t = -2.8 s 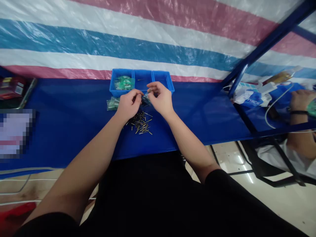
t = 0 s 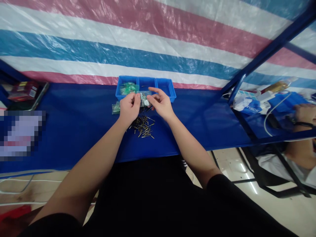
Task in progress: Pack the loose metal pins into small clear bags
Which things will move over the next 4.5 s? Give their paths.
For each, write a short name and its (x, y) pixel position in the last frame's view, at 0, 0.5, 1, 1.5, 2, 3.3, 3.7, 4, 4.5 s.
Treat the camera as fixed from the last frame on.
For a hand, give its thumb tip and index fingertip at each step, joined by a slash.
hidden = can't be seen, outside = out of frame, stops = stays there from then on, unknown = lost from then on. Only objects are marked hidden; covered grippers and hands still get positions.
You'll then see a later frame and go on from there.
small clear bag of pins: (144, 99) (142, 96) (147, 96) (147, 95) (148, 99) (128, 88) stops
left hand: (139, 93)/(137, 105) (134, 92)/(139, 100) (141, 100)/(145, 97) (142, 96)/(143, 96) (143, 97)/(144, 101) (134, 96)/(137, 92) (133, 95)/(134, 92) (138, 96)/(139, 91) (136, 95)/(137, 90)
right hand: (146, 96)/(146, 90) (147, 98)/(144, 96) (147, 94)/(150, 97) (151, 98)/(149, 92) (151, 92)/(153, 100) (148, 99)/(147, 100) (144, 106)/(143, 108) (142, 108)/(141, 110) (144, 116)/(143, 116)

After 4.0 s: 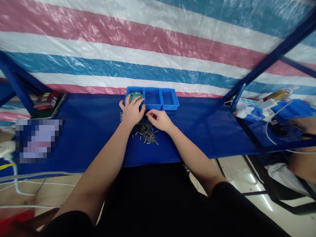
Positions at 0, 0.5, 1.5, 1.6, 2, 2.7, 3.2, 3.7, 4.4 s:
left hand: (144, 105)/(145, 100) (142, 104)/(144, 99) (152, 111)/(156, 111) (151, 110)/(155, 110) (150, 109)/(153, 108) (150, 111)/(152, 113) (151, 111)/(147, 116) (146, 104)/(140, 115) (135, 100)/(134, 110)
right hand: (147, 116)/(146, 118) (149, 123)/(148, 123) (158, 126)/(156, 126) (158, 125)/(155, 124) (156, 121)/(154, 121) (156, 123)/(156, 125) (152, 122)/(158, 123) (155, 112)/(164, 115) (154, 113)/(152, 113)

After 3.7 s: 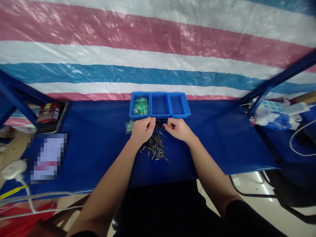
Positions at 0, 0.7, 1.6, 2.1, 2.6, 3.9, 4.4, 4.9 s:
small clear bag of pins: (131, 126) hidden (131, 125) (159, 122) (159, 120) stops
left hand: (155, 119)/(148, 130) (142, 114)/(141, 124) (137, 125)/(131, 119) (158, 120)/(150, 117) (157, 121)/(155, 119) (153, 119)/(151, 114) (153, 119)/(153, 119) (151, 117)/(153, 118)
right hand: (165, 126)/(175, 129) (163, 126)/(160, 126) (167, 125)/(161, 124) (164, 122)/(163, 122) (162, 120)/(162, 119) (162, 120)/(165, 118) (161, 120)/(161, 118) (164, 118)/(163, 117)

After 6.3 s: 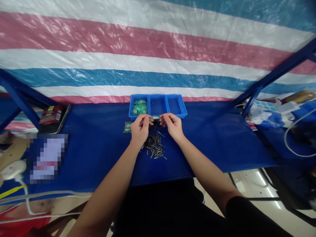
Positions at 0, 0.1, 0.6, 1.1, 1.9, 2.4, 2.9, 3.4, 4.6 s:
small clear bag of pins: (155, 118) (154, 118) (156, 117) (155, 118) (155, 118) (154, 120) (154, 127) (156, 124) (156, 120)
left hand: (148, 117)/(151, 117) (149, 117)/(151, 118) (152, 118)/(150, 114) (148, 117)/(151, 116) (151, 118)/(151, 117) (149, 117)/(149, 117) (154, 121)/(151, 117) (151, 119)/(151, 116) (152, 119)/(149, 117)
right hand: (163, 114)/(160, 118) (162, 115)/(160, 118) (159, 118)/(160, 116) (163, 115)/(160, 118) (159, 119)/(159, 117) (159, 118)/(159, 117) (157, 124)/(156, 119) (160, 120)/(161, 113) (160, 116)/(158, 116)

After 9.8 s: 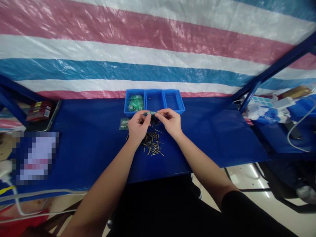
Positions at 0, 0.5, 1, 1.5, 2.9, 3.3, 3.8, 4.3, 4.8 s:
small clear bag of pins: (152, 115) (152, 112) (134, 105) stops
small clear bag of pins: (124, 124) (124, 124) hidden hidden hidden (125, 121) (124, 121) (153, 116) (151, 117)
left hand: (150, 115)/(150, 113) (150, 115)/(149, 113) (132, 108)/(130, 104) (132, 108)/(131, 104) (127, 109)/(126, 105) (132, 124)/(122, 118) (128, 120)/(119, 110) (152, 115)/(148, 108) (146, 113)/(147, 114)
right hand: (156, 115)/(158, 113) (154, 118)/(156, 117) (152, 118)/(154, 118) (152, 119)/(154, 119) (152, 120)/(154, 120) (152, 120)/(153, 120) (152, 120)/(153, 120) (154, 115)/(155, 114) (154, 115)/(155, 114)

